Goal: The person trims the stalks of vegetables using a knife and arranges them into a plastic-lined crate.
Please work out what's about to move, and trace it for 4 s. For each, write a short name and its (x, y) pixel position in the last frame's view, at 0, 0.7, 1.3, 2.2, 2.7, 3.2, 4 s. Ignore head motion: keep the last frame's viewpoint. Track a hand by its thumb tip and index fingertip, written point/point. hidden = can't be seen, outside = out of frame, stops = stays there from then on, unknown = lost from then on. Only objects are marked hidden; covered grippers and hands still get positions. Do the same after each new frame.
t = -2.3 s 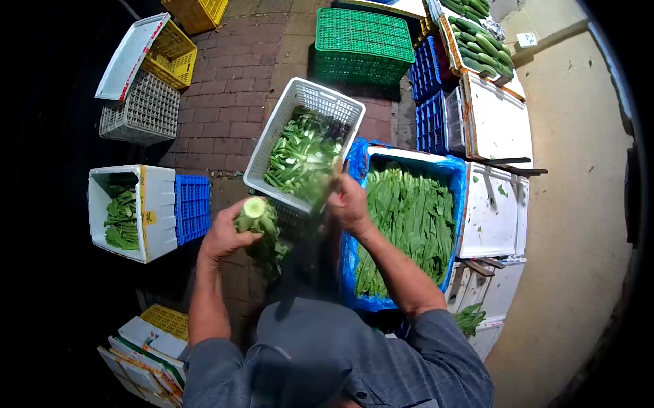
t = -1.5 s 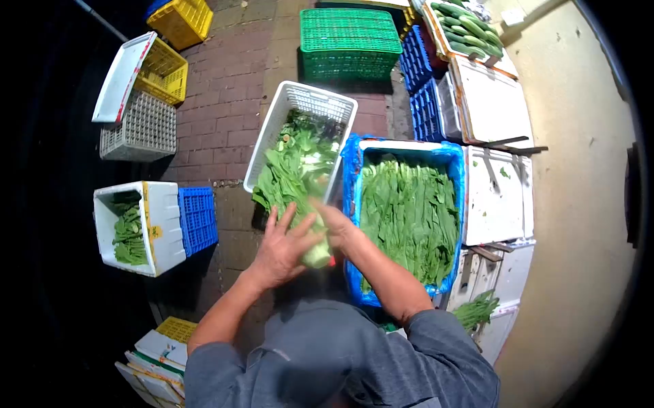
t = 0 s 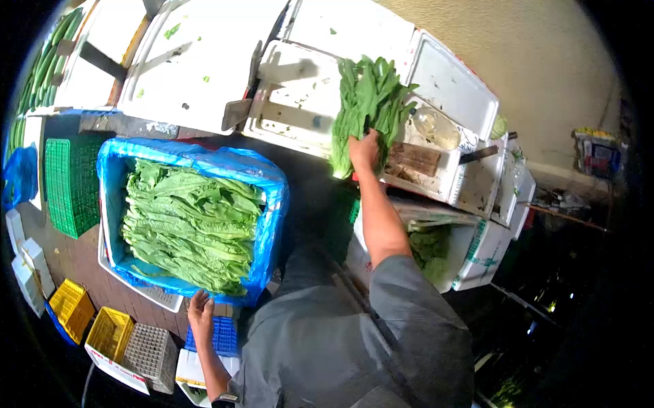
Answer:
green lettuce head: (376, 114) (371, 128) stops
red and black knife: hidden hidden (238, 178) (256, 253) (260, 263) (277, 266) (272, 277)
left hand: (211, 301)/(202, 291) (211, 286)/(210, 281) (191, 288)/(188, 280) (259, 312)/(250, 298) (241, 302)/(241, 298) (241, 294)/(239, 291) (233, 292)/(235, 287)
right hand: (354, 136)/(373, 131) (323, 175)/(326, 171) (235, 196)/(244, 188) (256, 258)/(253, 247) (245, 262)/(249, 245) (251, 258)/(252, 244) (241, 265)/(245, 255)

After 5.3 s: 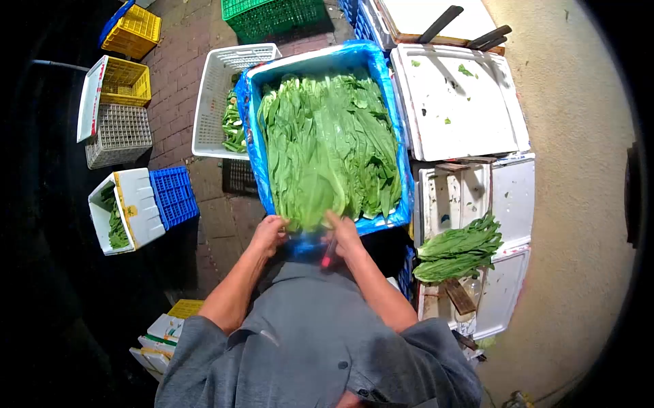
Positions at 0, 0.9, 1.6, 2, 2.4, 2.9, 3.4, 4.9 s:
green lettuce head: (319, 184) (306, 165) (318, 124) (351, 120) (259, 117) (185, 132) (180, 140) (154, 146)
green lettuce head: (288, 178) (264, 157) (269, 114) (292, 142) hidden hidden hidden hidden
red and black knife: (330, 250) (326, 256) (332, 233) (357, 219) hidden hidden hidden hidden
left hand: (287, 221)/(282, 221) (272, 201)/(278, 199) (276, 171)/(277, 157) (296, 191)/(291, 182) (241, 148)/(262, 148) (159, 135)/(181, 126) (156, 140)/(173, 129) (151, 145)/(160, 146)
right hand: (328, 211)/(328, 216) (335, 202)/(328, 211) (339, 176)/(338, 179) (369, 173)/(366, 179) (273, 188)/(288, 163) (180, 164)/(190, 124) (160, 162)/(165, 129) (171, 130)/(173, 130)

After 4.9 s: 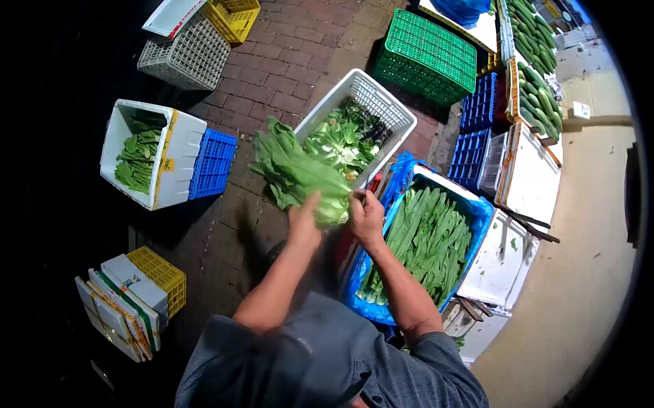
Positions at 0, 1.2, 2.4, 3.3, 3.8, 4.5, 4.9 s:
green lettuce head: (296, 171) (333, 179) (315, 179) (313, 184) (312, 185) (276, 169) (364, 171)
loose lettuce leaf: hidden hidden (382, 187) (355, 153) (355, 153) (355, 153) hidden
left hand: (317, 191)/(313, 187) (315, 199)/(331, 187) (317, 200)/(327, 190) (315, 192)/(327, 187) (312, 195)/(323, 188) (286, 198)/(288, 184) (363, 235)/(358, 214)
right hand: (353, 198)/(353, 196) (344, 257)/(346, 232) (362, 222)/(360, 226) (337, 233)/(358, 209) (347, 235)/(351, 218) (355, 217)/(350, 220) (376, 239)/(378, 226)

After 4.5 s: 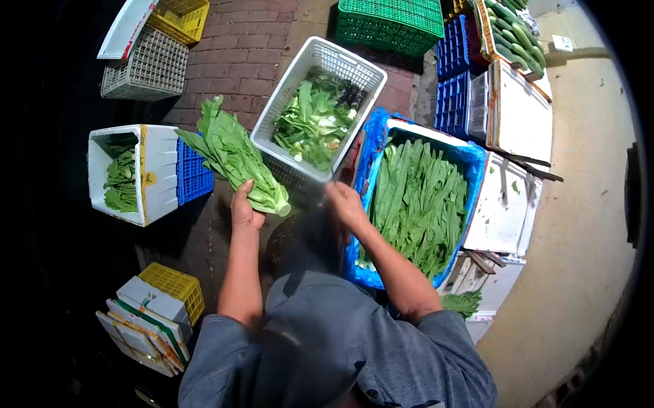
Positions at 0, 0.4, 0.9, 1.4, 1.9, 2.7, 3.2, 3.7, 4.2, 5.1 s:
green lettuce head: (235, 156) (323, 137) (493, 251) (473, 309) (459, 303) (459, 295) stops
green lettuce head: hidden hidden hidden hidden hidden (415, 248) (412, 236) (430, 229) (451, 237) (352, 196)
red and black knife: hidden hidden hidden (406, 332) (394, 325) (407, 313) (381, 285) (412, 269) (438, 297) (381, 248)
left hand: (252, 182)/(254, 168) (336, 204)/(328, 183) (451, 290)/(455, 275) (454, 310)/(468, 296) (443, 304)/(456, 290) (396, 289)/(392, 282) (380, 253)/(375, 254) (388, 256)/(383, 254) (445, 251)/(444, 249) (334, 188)/(356, 187)
right hand: (328, 186)/(326, 190) (351, 206)/(354, 192) (451, 297)/(448, 289) (415, 330)/(412, 325) (407, 320)/(403, 315) (419, 300)/(418, 296) (393, 262)/(396, 261) (405, 266)/(407, 267) (431, 292)/(437, 288) (362, 249)/(392, 216)

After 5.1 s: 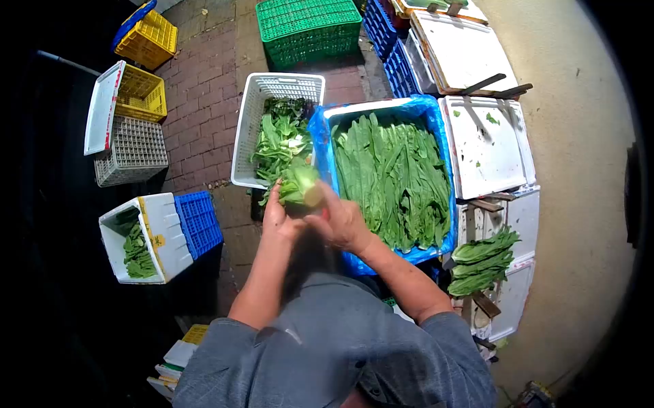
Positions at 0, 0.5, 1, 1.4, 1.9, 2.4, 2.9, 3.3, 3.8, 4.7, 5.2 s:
green lettuce head: (294, 182) (275, 179) (257, 190) (247, 194) (240, 169) (266, 149) (305, 142) (326, 150) (325, 166) (514, 237) (486, 240)
red and black knife: (325, 212) hidden hidden hidden (307, 221) (311, 211) (345, 201) (361, 212) (368, 229) (414, 284) (427, 299)
loose lettuce leaf: hidden hidden hidden hidden hidden hidden (234, 166) (251, 146) hidden hidden hidden
left hand: (275, 181)/(297, 173) (258, 181)/(276, 172) (243, 188)/(260, 179) (233, 192)/(246, 183) (242, 184)/(244, 186) (287, 194)/(289, 196) (227, 197)/(235, 194) (253, 179)/(256, 182) (322, 177)/(323, 168) (505, 252)/(503, 245) (487, 243)/(483, 239)
right hand: (308, 220)/(321, 180) (297, 199)/(291, 175) (285, 187)/(278, 170) (270, 162)/(275, 149) (276, 192)/(277, 179) (299, 185)/(295, 178) (338, 182)/(338, 181) (357, 190)/(353, 189) (351, 231)/(364, 202) (446, 294)/(447, 291) (432, 292)/(428, 290)

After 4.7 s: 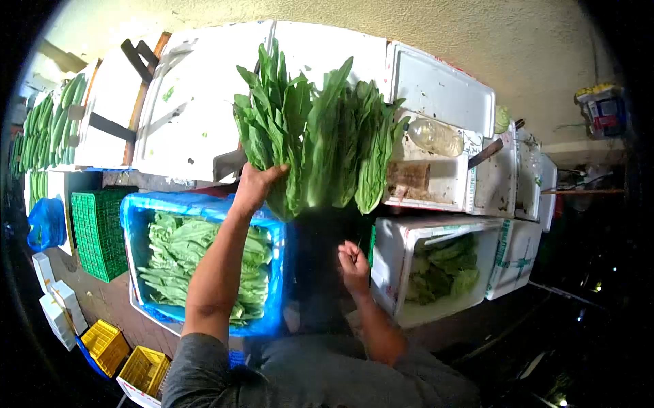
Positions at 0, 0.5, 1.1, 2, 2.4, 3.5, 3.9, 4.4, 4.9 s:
green lettuce head: (274, 133) (304, 145) (298, 146) (291, 150) stops
green lettuce head: hidden hidden hidden (208, 292) (204, 296) (152, 364) (162, 368) (172, 378) (174, 378)
red and black knife: (295, 301) (347, 265) (342, 265) (269, 318) (241, 338) (165, 384) (167, 387) (174, 388) (180, 389)
left hand: (286, 168)/(284, 158) (305, 148)/(303, 148) (298, 151)/(280, 143) (216, 319)/(216, 318) (210, 328)/(213, 326) (145, 384)/(145, 364) (159, 385)/(158, 366) (167, 389)/(166, 373) (169, 389)/(168, 373)
right hand: (341, 254)/(344, 243) (337, 258)/(339, 253) (331, 257)/(333, 252) (243, 312)/(243, 299) (235, 322)/(233, 301) (170, 393)/(149, 370) (168, 393)/(151, 374) (169, 390)/(155, 378) (171, 391)/(160, 375)

